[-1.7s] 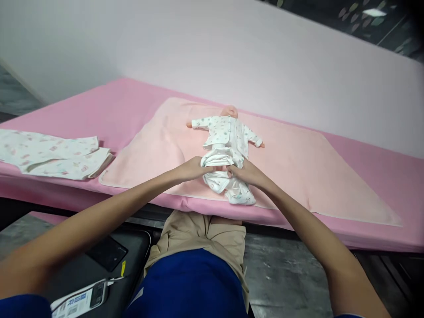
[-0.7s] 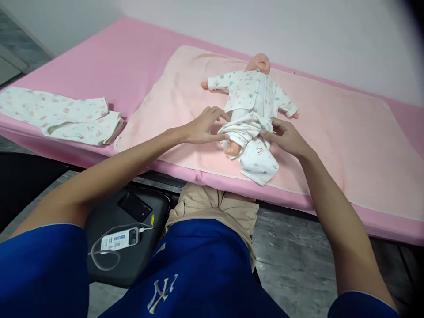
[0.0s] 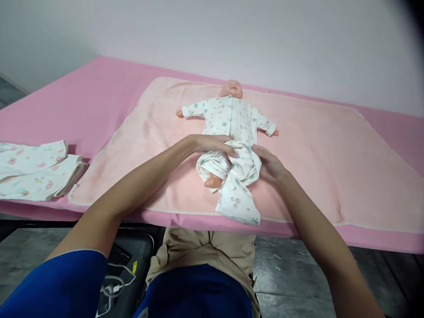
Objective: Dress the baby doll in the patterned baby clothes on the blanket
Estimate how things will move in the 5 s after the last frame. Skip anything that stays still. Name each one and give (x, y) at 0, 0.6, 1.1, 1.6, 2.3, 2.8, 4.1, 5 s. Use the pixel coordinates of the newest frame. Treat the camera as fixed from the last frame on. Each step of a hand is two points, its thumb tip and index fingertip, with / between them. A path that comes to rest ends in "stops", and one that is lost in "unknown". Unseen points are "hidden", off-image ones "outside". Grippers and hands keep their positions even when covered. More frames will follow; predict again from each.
white baby pants with green print: (233, 175) (227, 172) (231, 170) (235, 167) (236, 162) (236, 182) (230, 172) (230, 176)
white baby shirt with green print: (229, 119) (229, 119) (229, 119) (229, 119) (229, 119) (229, 119) (231, 116) (227, 109)
left hand: (239, 158)/(240, 160) (235, 158)/(241, 159) (237, 158)/(237, 159) (237, 161)/(232, 163) (231, 171)/(238, 166) (235, 178)/(235, 172) (230, 137)/(222, 128) (226, 160)/(225, 159)
right hand: (250, 148)/(236, 151) (242, 171)/(230, 166) (242, 168)/(229, 160) (249, 168)/(232, 157) (252, 172)/(248, 169) (246, 192)/(247, 187) (241, 141)/(250, 141) (235, 160)/(236, 165)

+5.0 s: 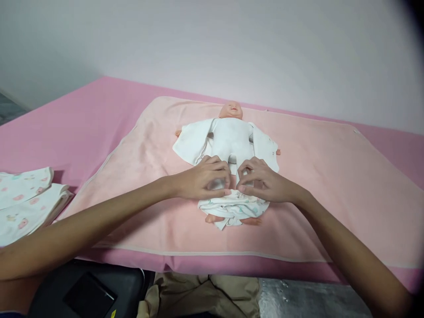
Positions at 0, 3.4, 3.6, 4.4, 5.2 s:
white baby pants with green print: (233, 205) (226, 179) (226, 172) (229, 172) (231, 178)
left hand: (230, 192)/(228, 189) (224, 127)/(218, 134) (225, 121)/(220, 124) (198, 224)/(195, 223) (228, 228)/(226, 224)
right hand: (239, 192)/(240, 194) (248, 132)/(256, 140) (247, 122)/(252, 130) (223, 226)/(227, 226) (258, 233)/(261, 232)

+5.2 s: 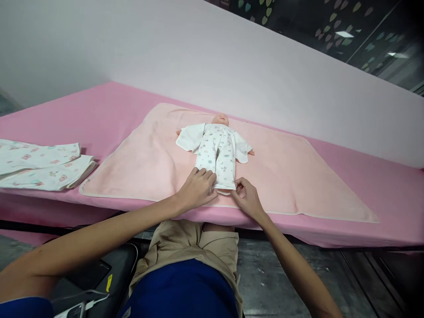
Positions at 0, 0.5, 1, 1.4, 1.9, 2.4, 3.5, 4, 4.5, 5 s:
white baby pants with green print: (217, 156) (215, 164) (214, 164) (216, 160) (213, 166) stops
white baby shirt with green print: (217, 138) (217, 138) (217, 138) (217, 138) (217, 142) (217, 139) (216, 148) stops
left hand: (214, 188)/(213, 186) (193, 169)/(195, 164) (202, 154)/(202, 155) (204, 155)/(207, 152) (187, 137)/(178, 136) (204, 149)/(209, 144) (222, 132)/(214, 135) (214, 142)/(212, 143) (218, 140)/(215, 143) (217, 141)/(216, 143)
right hand: (233, 190)/(235, 189) (247, 190)/(245, 188) (232, 163)/(235, 164) (230, 161)/(233, 165) (245, 157)/(252, 160) (223, 151)/(225, 148) (220, 137)/(226, 141) (221, 137)/(224, 141) (223, 139)/(222, 140) (219, 142)/(222, 140)

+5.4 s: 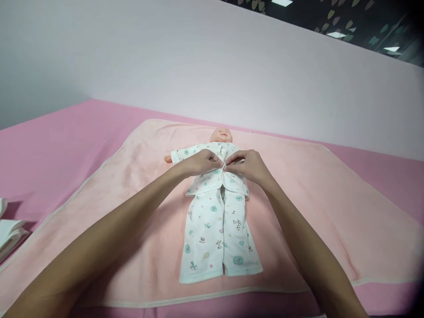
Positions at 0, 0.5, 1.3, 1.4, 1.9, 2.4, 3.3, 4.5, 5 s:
left hand: (223, 168)/(220, 172) (224, 171)/(221, 173) (221, 169)/(216, 169) (221, 168)/(217, 167) (193, 204)/(193, 189) (196, 199)/(194, 191) (219, 151)/(216, 154) (225, 157)/(224, 157) (226, 155)/(222, 157)
right hand: (224, 170)/(226, 167) (224, 172)/(230, 168) (225, 167)/(226, 169) (225, 166)/(225, 168) (246, 204)/(249, 195) (248, 199)/(254, 200) (234, 162)/(231, 157) (227, 156)/(228, 154) (225, 159)/(228, 153)

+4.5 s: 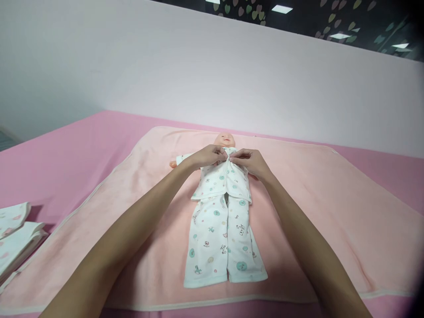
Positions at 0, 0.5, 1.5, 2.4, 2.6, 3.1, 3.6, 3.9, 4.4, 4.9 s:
left hand: (227, 161)/(226, 161) (229, 159)/(225, 161) (230, 159)/(226, 164) (227, 156)/(220, 158) (221, 150)/(222, 143) (224, 148)/(226, 149) (226, 147)/(227, 148) (231, 148)/(226, 150) (228, 148)/(226, 147) (225, 149)/(226, 145)
right hand: (229, 160)/(231, 158) (228, 163)/(231, 157) (229, 162)/(231, 163) (231, 157)/(232, 155) (232, 152)/(231, 146) (230, 148)/(232, 147) (227, 148)/(229, 147) stops

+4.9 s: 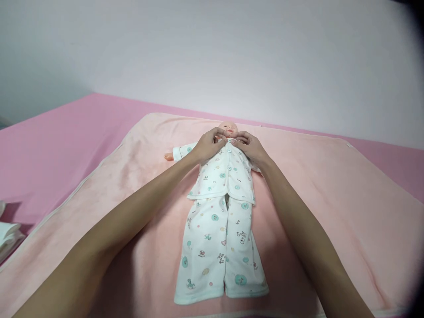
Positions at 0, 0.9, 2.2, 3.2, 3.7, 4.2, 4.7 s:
white baby shirt with green print: (224, 171) (223, 172) (223, 171) (214, 238) (214, 238) (214, 238) (222, 179)
baby doll: (225, 183) (225, 183) (225, 180) (223, 192) stops
left hand: (227, 141)/(227, 136) (228, 142)/(225, 137) (172, 145)/(176, 148) (188, 226)/(184, 225) (199, 311)/(200, 267) outside (236, 162)/(218, 164)
right hand: (230, 141)/(231, 138) (229, 141)/(230, 138) (278, 163)/(275, 163) (264, 235)/(259, 228) (251, 282)/(244, 273) outside (228, 165)/(235, 167)

